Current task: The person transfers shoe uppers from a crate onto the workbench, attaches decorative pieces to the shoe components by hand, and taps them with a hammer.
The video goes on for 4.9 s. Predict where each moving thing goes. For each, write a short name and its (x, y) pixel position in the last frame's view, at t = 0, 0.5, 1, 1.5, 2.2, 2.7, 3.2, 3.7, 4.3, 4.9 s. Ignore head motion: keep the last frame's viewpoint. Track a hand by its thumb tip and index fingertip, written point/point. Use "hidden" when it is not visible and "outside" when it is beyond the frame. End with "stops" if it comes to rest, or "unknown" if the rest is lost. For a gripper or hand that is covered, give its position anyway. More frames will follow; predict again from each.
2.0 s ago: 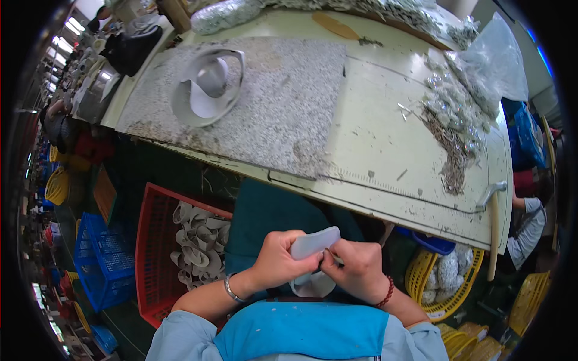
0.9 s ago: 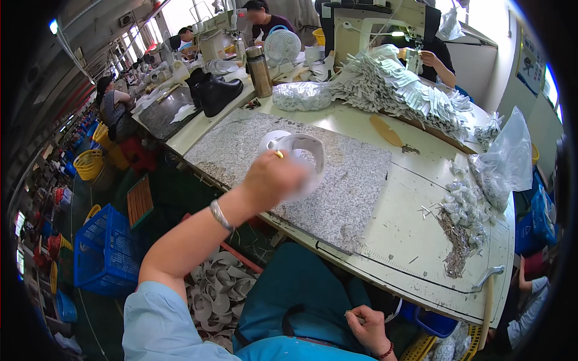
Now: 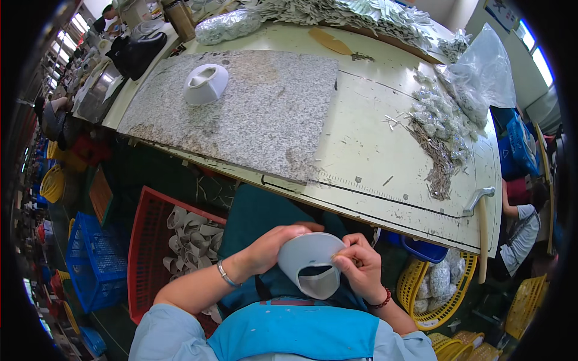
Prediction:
white shoe upper: (312, 262) (321, 258) (326, 256) (328, 261) (319, 257) (320, 258) stops
small pointed hand tool: hidden (343, 255) (336, 255) (340, 257) (336, 265) (340, 254) (354, 252) (345, 252) stops
left hand: (304, 229)/(317, 242) (327, 254)/(326, 232) (330, 258)/(335, 249) (336, 262)/(335, 257) (322, 250)/(323, 245) (321, 253)/(324, 247) (320, 250)/(326, 229) (317, 253)/(330, 229) (327, 256)/(330, 229) (327, 263)/(328, 254)
right hand: (333, 263)/(335, 258) (339, 258)/(339, 258) (344, 255)/(339, 253) (349, 256)/(339, 264) (343, 276)/(339, 280) (335, 261)/(334, 258) (351, 257)/(350, 256) (341, 257)/(341, 258) (339, 257)/(343, 257) (353, 254)/(349, 253)

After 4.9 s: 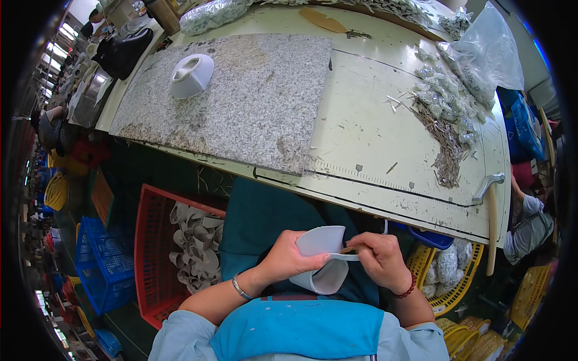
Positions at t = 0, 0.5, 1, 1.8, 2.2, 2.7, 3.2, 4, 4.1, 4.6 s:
white shoe upper: (191, 75) (191, 75) (191, 75) (191, 75) (245, 93) (317, 230) (318, 244) (313, 240) (302, 244) (300, 250)
small pointed hand tool: (350, 249) (346, 259) (334, 255) hidden hidden hidden hidden hidden hidden (344, 248)
left hand: (329, 257)/(330, 247) (327, 259)/(326, 252) (312, 255)/(313, 249) (174, 155)/(163, 134) (244, 143)/(249, 127) (293, 249)/(287, 194) (317, 257)/(326, 244) (317, 255)/(318, 250) (307, 252)/(307, 246) (301, 249)/(303, 229)
right hand: (356, 248)/(352, 247) (333, 258)/(343, 255) (323, 250)/(335, 252) (329, 244)/(334, 244) (344, 250)/(345, 253) (350, 246)/(347, 247) (347, 244)/(344, 249) (342, 245)/(336, 239) (337, 249)/(331, 241) (342, 253)/(342, 253)

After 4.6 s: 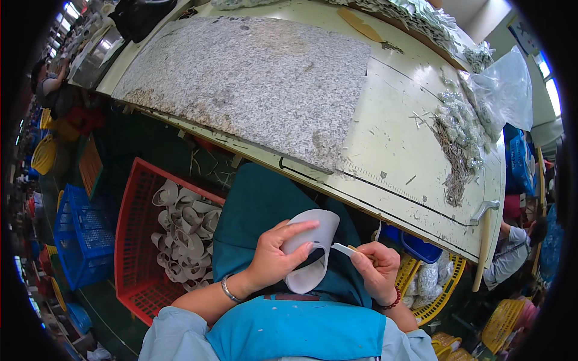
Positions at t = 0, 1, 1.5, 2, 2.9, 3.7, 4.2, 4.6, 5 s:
small pointed hand tool: (355, 250) (339, 254) (338, 256) (338, 258) hidden (371, 297) (337, 268) (270, 215) (223, 194)
long beige strip: hidden hidden hidden hidden (411, 258) (408, 284) (374, 246) (336, 221) (320, 230)
left hand: (311, 247)/(316, 227) (316, 251)/(313, 229) (314, 265)/(310, 257) (169, 229)/(159, 199) (359, 301)/(371, 294) (362, 309)/(354, 313) (328, 280)/(326, 284) (264, 228)/(264, 237) (220, 206)/(221, 216)
right hand: (352, 255)/(352, 255) (328, 257)/(332, 258) (322, 256)/(332, 260) (327, 258)/(331, 261) (362, 291)/(374, 285) (379, 292)/(384, 287) (455, 232)/(454, 227) (490, 251)/(489, 247) (476, 289)/(473, 290)

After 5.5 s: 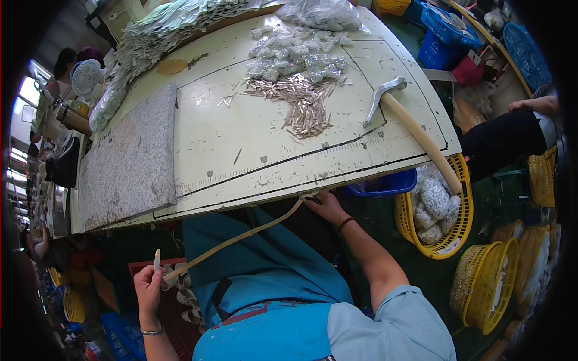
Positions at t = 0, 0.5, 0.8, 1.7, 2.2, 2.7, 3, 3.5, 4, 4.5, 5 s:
small pointed hand tool: (157, 260) (146, 255) (143, 254) (157, 264) (146, 281) hidden hidden hidden hidden hidden hidden
long beige strip: (239, 237) (238, 234) (237, 232) (243, 202) (226, 232) (221, 233) (203, 235) stops
curled beige and white strip: hidden hidden hidden hidden hidden (374, 199) (359, 206) (335, 234) (319, 236) (298, 228) (297, 239)
left hand: (158, 268)/(165, 274) (148, 260)/(154, 267) (144, 260)/(149, 266) (157, 271)/(162, 275) (147, 285)/(151, 286) (128, 287)/(132, 288) (148, 263)/(144, 257) (323, 231)/(329, 232) (297, 208)/(311, 212) (278, 237)/(292, 246) (280, 252)/(295, 269)
right hand: (308, 202)/(310, 193) (428, 207)/(426, 205) (460, 224)/(457, 221) (358, 160)/(358, 158) (356, 173)/(357, 168) (366, 208)/(366, 204) (345, 226)/(345, 218) (316, 261)/(307, 257) (339, 251)/(335, 247) (378, 163)/(383, 150) (281, 241)/(274, 227)

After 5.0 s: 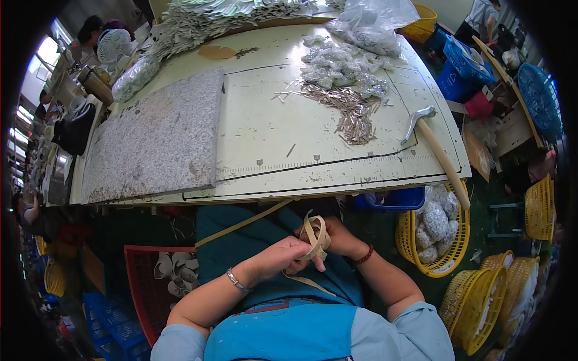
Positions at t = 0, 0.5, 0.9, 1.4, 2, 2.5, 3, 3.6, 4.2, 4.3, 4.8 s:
curled beige and white strip: (315, 241) (297, 221) (289, 225) (298, 215) (288, 125) (450, 48) (433, 89) stops
blue crate of shoe uppers: hidden hidden (426, 350) (426, 350) (426, 350) (426, 350) (426, 350) (426, 350) outside outside outside
left hand: (310, 249)/(321, 267) (230, 233)/(245, 254) (181, 209)/(195, 231) (196, 189)/(210, 203) (281, 8)/(314, 24) outside (320, 48)/(328, 27) (370, 185)/(398, 176) (375, 168)/(405, 158) stops
right hand: (307, 239)/(300, 226) (364, 223)/(363, 214) (377, 239)/(374, 235) (380, 245)/(384, 217) (385, 228)/(382, 220) (371, 254)/(370, 250) (393, 280)/(396, 278) (387, 234)/(392, 230) (383, 355)/outside (384, 355)/(389, 360) (380, 339)/(384, 342)

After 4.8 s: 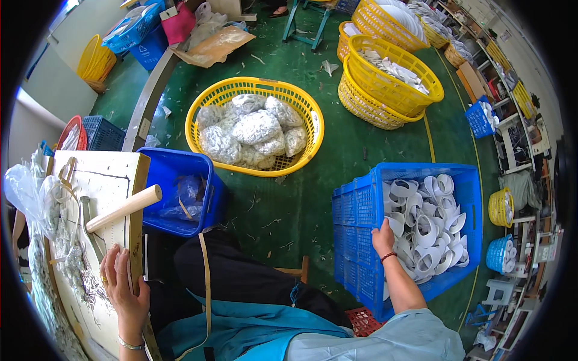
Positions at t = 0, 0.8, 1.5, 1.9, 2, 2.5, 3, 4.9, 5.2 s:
blue crate of shoe uppers: (408, 235) (396, 216) (396, 202) (381, 197) (373, 195) (362, 193) (353, 200) stops
bunch of white shoe uppers: hidden hidden hidden hidden hidden hidden (334, 219) (375, 145) hidden
left hand: (133, 283)/(123, 251) (131, 283)/(121, 254) (133, 280)/(123, 253) (135, 281)/(125, 256) (135, 282)/(125, 257) (138, 286)/(126, 261) (132, 285)/(120, 258) (166, 302)/(152, 277) (164, 311)/(156, 288)
right hand: (375, 227)/(381, 221) (340, 241)/(350, 228) (343, 205)/(354, 193) (321, 185)/(337, 169) (314, 175)/(328, 163) (296, 146)/(311, 147) (333, 227)/(351, 203) (337, 191)/(337, 173) unknown

